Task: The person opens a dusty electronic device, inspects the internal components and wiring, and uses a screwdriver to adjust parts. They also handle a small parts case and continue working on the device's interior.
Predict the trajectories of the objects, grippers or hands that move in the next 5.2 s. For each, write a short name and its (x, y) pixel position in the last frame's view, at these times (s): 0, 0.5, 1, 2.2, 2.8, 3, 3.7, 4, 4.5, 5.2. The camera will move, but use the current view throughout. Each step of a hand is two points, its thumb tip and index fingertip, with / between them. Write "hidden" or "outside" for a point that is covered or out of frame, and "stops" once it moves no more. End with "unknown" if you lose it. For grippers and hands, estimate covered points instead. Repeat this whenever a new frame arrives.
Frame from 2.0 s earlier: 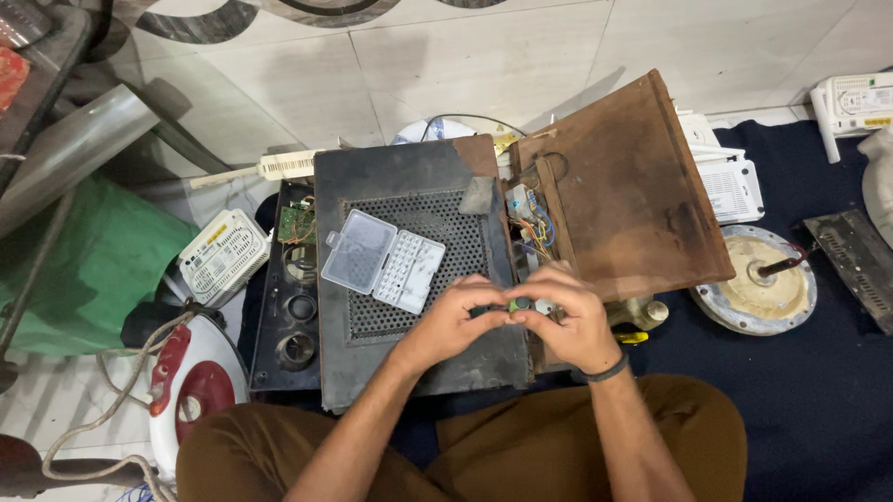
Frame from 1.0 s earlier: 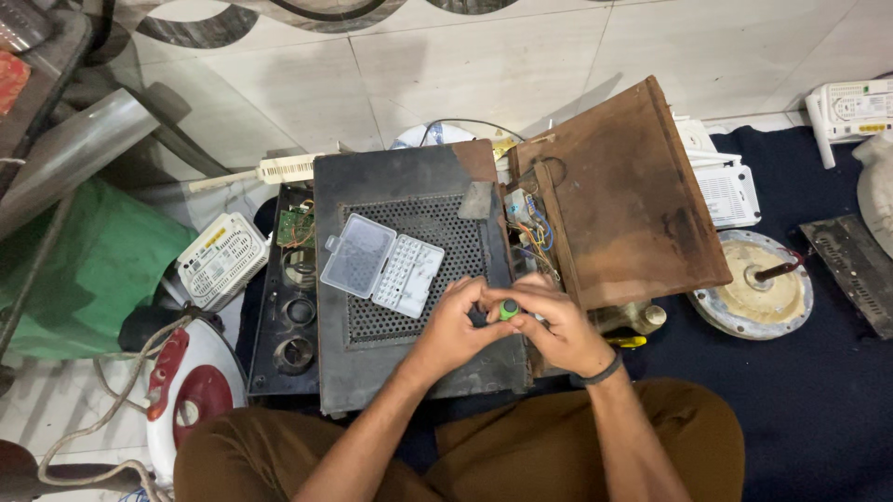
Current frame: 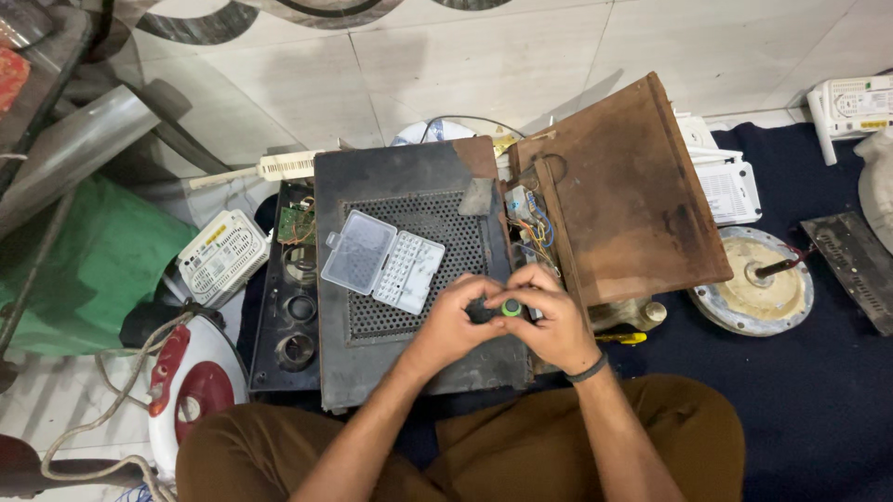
green-handled screwdriver: (511, 310) (505, 307) (514, 305) (528, 290) (542, 283) (543, 278) stops
small silver screwdriver bit: hidden hidden hidden hidden hidden (495, 310) (476, 309) (476, 309) (475, 311) (466, 294)
left hand: (507, 326)/(499, 303) (508, 328)/(505, 309) (515, 332)/(506, 302) (500, 332)/(498, 320) (501, 325)/(493, 306) (492, 321)/(482, 306) (419, 292)/(415, 280) (417, 292)/(414, 279) (472, 319)/(470, 304) (459, 301)/(454, 291)
right hand: (497, 328)/(493, 302) (502, 322)/(499, 287) (504, 321)/(503, 285) (515, 302)/(512, 288) (534, 287)/(533, 262) (545, 277)/(548, 253) (539, 272)/(541, 250) (539, 272)/(540, 250) (546, 270)/(547, 248) (557, 265)/(554, 243)

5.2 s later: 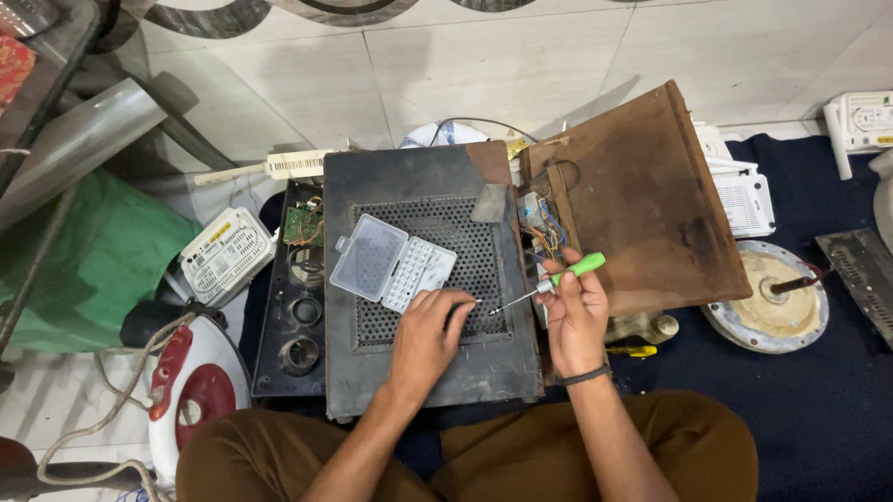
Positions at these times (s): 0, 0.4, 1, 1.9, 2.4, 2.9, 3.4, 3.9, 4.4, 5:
green-handled screwdriver: (550, 283) (548, 284) (545, 282) (538, 287) (537, 286) (546, 282) (553, 278) (568, 249) (527, 224) (518, 227)
left hand: (470, 308)/(465, 298) (472, 308)/(477, 282) (469, 306)/(477, 295) (457, 299)/(465, 294) (459, 300)/(465, 290) (453, 296)/(459, 285) (476, 314)/(477, 296) (486, 287)/(489, 269) (501, 257)/(503, 236) (501, 245)/(504, 237)
right hand: (570, 274)/(566, 251) (569, 274)/(565, 253) (568, 274)/(567, 260) (559, 282)/(562, 269) (560, 283)/(564, 272) (573, 279)/(575, 269) (579, 275)/(587, 266) (570, 246)/(585, 236) (515, 234)/(527, 215) (508, 234)/(519, 214)

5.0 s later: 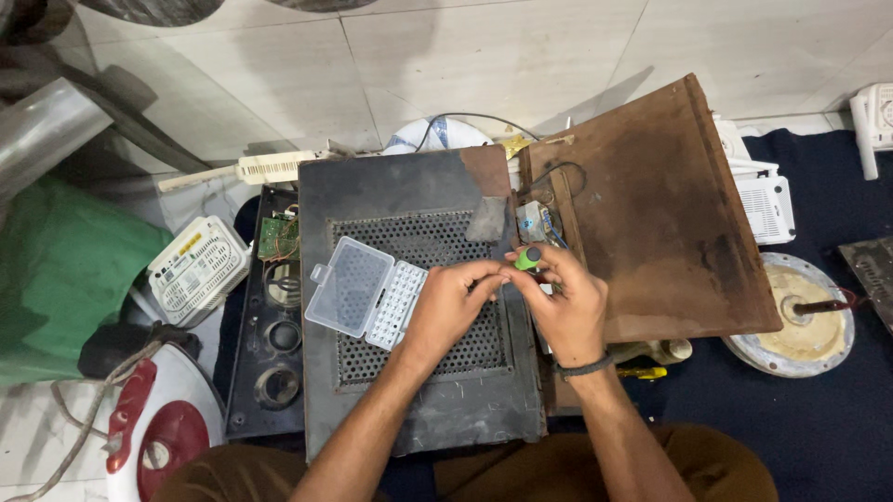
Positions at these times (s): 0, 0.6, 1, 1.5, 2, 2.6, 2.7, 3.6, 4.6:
right hand: (512, 268)/(526, 245) (508, 272)/(523, 247) (508, 274)/(524, 254) (506, 278)/(521, 259) (506, 279)/(518, 264) (513, 277)/(508, 250) (511, 277)/(505, 241) (526, 244)/(529, 288) (515, 286)/(511, 248)

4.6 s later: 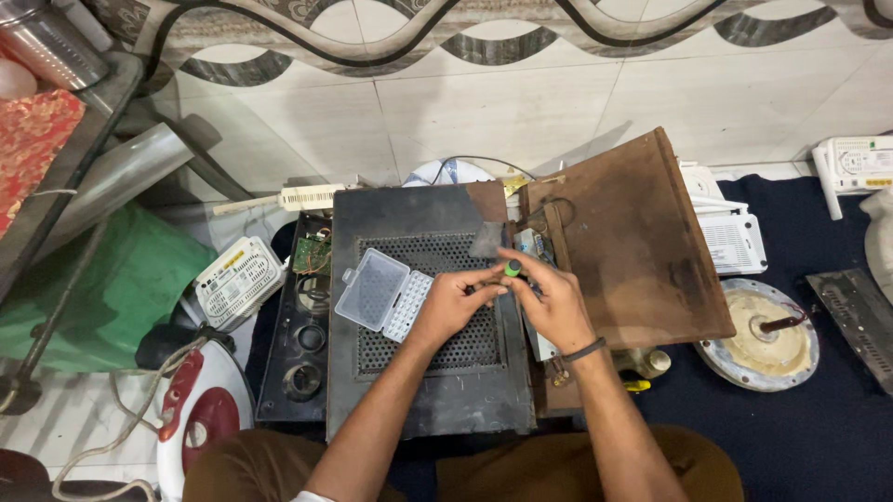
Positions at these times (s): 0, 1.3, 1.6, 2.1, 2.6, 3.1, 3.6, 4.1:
right hand: (507, 279)/(504, 248) (500, 278)/(514, 269) (503, 282)/(500, 265) (502, 277)/(521, 263) (497, 275)/(506, 267) (492, 283)/(504, 255) (498, 281)/(491, 264) (505, 280)/(523, 256)

